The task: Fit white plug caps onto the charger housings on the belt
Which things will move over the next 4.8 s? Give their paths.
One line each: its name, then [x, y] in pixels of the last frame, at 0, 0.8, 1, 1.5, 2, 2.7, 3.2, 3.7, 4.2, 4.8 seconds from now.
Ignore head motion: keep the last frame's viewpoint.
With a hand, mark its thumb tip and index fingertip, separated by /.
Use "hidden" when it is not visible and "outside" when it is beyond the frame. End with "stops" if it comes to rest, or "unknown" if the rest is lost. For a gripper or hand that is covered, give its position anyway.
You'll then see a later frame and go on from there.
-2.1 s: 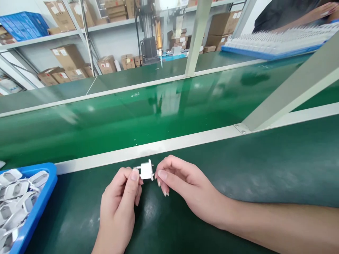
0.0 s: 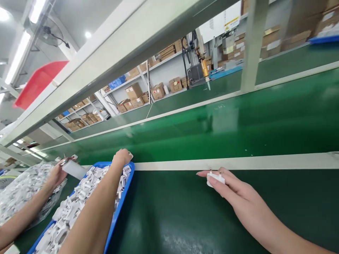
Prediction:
white two-pin plug cap: [216, 179] [202, 191] [199, 191] [197, 198] [198, 199] [197, 208] [203, 201] [200, 201] [204, 208] [210, 212]
white charger housing: [130, 155] [206, 211] [211, 216] [215, 221] [216, 215] [201, 210] [196, 210] [202, 209] [215, 214] [226, 251]
green circuit board with yellow transformer: [135, 164] [198, 200] [196, 200] hidden hidden hidden [172, 221] [176, 221] [189, 215] [205, 215]
left hand: [137, 152]/[133, 148] [209, 211]/[197, 207] [213, 213]/[193, 209] [207, 206]/[193, 207] [211, 209]/[193, 208] [219, 231]/[197, 214] [217, 230]/[197, 210] [219, 228]/[196, 209] [220, 224]/[204, 214] [220, 225]/[214, 217]
right hand: [209, 173]/[202, 178] [199, 190]/[193, 187] [198, 193]/[195, 191] [198, 195]/[194, 198] [200, 197]/[196, 200] [194, 210]/[199, 206] [205, 202]/[206, 198] [202, 199]/[204, 199] [209, 209]/[204, 206] [220, 207]/[211, 207]

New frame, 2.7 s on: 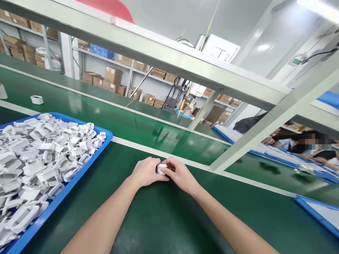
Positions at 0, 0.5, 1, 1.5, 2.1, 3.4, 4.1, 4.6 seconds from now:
white two-pin plug cap: [162, 167] [170, 162] [168, 162] [169, 164] [171, 166] [170, 162] [161, 166] [161, 166]
white charger housing: [159, 170] [158, 166] [159, 166] [163, 165] [163, 171] hidden [156, 182] [156, 182]
green circuit board with yellow transformer: hidden [160, 163] [160, 164] [163, 165] [165, 170] [167, 165] [163, 179] [162, 181]
left hand: [167, 178]/[158, 171] [166, 178]/[158, 170] [166, 178]/[157, 169] [166, 177]/[160, 173] [166, 177]/[165, 174] [166, 174]/[162, 175] [156, 182]/[157, 181] [156, 181]/[157, 182]
right hand: [161, 166]/[162, 167] [171, 162]/[171, 161] [169, 161]/[169, 162] [171, 165]/[168, 165] [174, 167]/[172, 164] [169, 169]/[168, 163] [163, 180]/[160, 171] [164, 180]/[160, 174]

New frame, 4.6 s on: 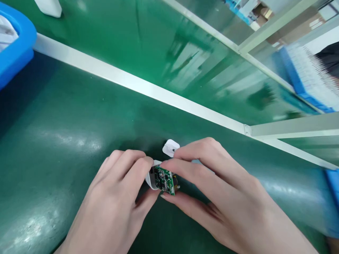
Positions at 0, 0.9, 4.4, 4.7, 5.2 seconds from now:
white two-pin plug cap: [171, 147] [171, 147] [179, 143] [177, 180] [198, 174]
white charger housing: [152, 176] [150, 179] [162, 176] [159, 176] [163, 175]
green circuit board with yellow transformer: [166, 181] [159, 183] [162, 176] [159, 177] [163, 175]
left hand: [151, 175]/[155, 175] [148, 175]/[151, 180] [150, 175]/[155, 169] [151, 176]/[156, 175] [151, 176]/[156, 175]
right hand: [170, 189]/[164, 172] [168, 183]/[157, 181] [177, 150]/[175, 139] [179, 191]/[179, 175] [172, 169]/[178, 169]

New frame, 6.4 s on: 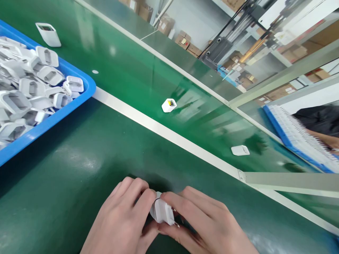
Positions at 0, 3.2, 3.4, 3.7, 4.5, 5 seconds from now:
white two-pin plug cap: [165, 212] hidden hidden outside outside outside
white charger housing: [155, 208] hidden hidden outside outside outside
white charger housing: [169, 105] [241, 133] [218, 146] [155, 180] [148, 187] [148, 187]
white charger housing: [49, 35] hidden [171, 141] [133, 179] [117, 180] [117, 180]
left hand: [143, 209]/[155, 208] [163, 96]/[159, 87] [164, 143]/[165, 129] [131, 176]/[138, 158] outside outside
right hand: [163, 220]/[158, 205] [245, 134]/[235, 128] unknown

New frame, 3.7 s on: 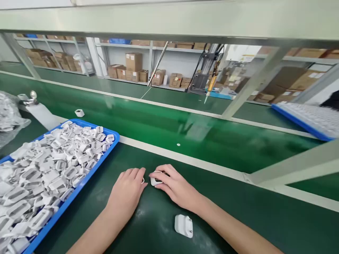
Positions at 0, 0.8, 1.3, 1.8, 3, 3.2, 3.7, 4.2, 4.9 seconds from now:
white two-pin plug cap: [187, 226] [183, 243] [185, 237] [180, 232] [180, 232] [179, 232] [176, 245] outside outside
white charger housing: [180, 224] [177, 241] [178, 240] [177, 238] [177, 237] [176, 235] [172, 242] [265, 253] outside
white charger housing: [142, 181] [135, 181] stops
white charger housing: [79, 113] [79, 113] [79, 113] [79, 113] [79, 113] [79, 113] [79, 113] [79, 113] [152, 130]
left hand: [143, 182]/[145, 171] [185, 252]/[178, 244] [180, 246]/[177, 243] [182, 248]/[178, 241] [184, 244]/[176, 240] [183, 242]/[176, 239] [185, 249]/[174, 242] [177, 245]/[176, 221] [146, 136]/[143, 130]
right hand: [158, 183]/[150, 175] [186, 246]/[179, 244] [186, 240]/[180, 240] [186, 240]/[179, 237] [183, 239]/[183, 241] [182, 238]/[183, 244] [181, 242]/outside [277, 243]/[282, 245] [209, 195]/[214, 181]

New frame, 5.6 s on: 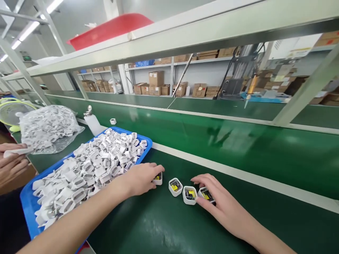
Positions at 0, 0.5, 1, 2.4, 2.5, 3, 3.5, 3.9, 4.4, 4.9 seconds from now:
white charger housing: [206, 195] [206, 196] [206, 199] [219, 213] [225, 220] [227, 229] [227, 232] [227, 236] [227, 235] [273, 248]
white two-pin plug cap: hidden hidden hidden [251, 223] [253, 214] [239, 215] [236, 222] [232, 226] [231, 226] [295, 253]
left hand: [152, 183]/[161, 169] [129, 163]/[126, 156] [124, 152]/[120, 153] [221, 217]/[223, 212] [224, 223]/[228, 216] [229, 227]/[220, 221] [228, 238]/[217, 224] [227, 239]/[218, 226] [229, 241]/[219, 225] [241, 248]/[229, 214]
right hand: [195, 194]/[191, 185] [208, 186]/[204, 179] [208, 189]/[204, 183] [253, 226]/[244, 224] [253, 213]/[247, 207] [237, 212]/[236, 212] [234, 221]/[234, 222] [234, 227]/[230, 227] [233, 225]/[232, 234] [293, 249]/[296, 253]

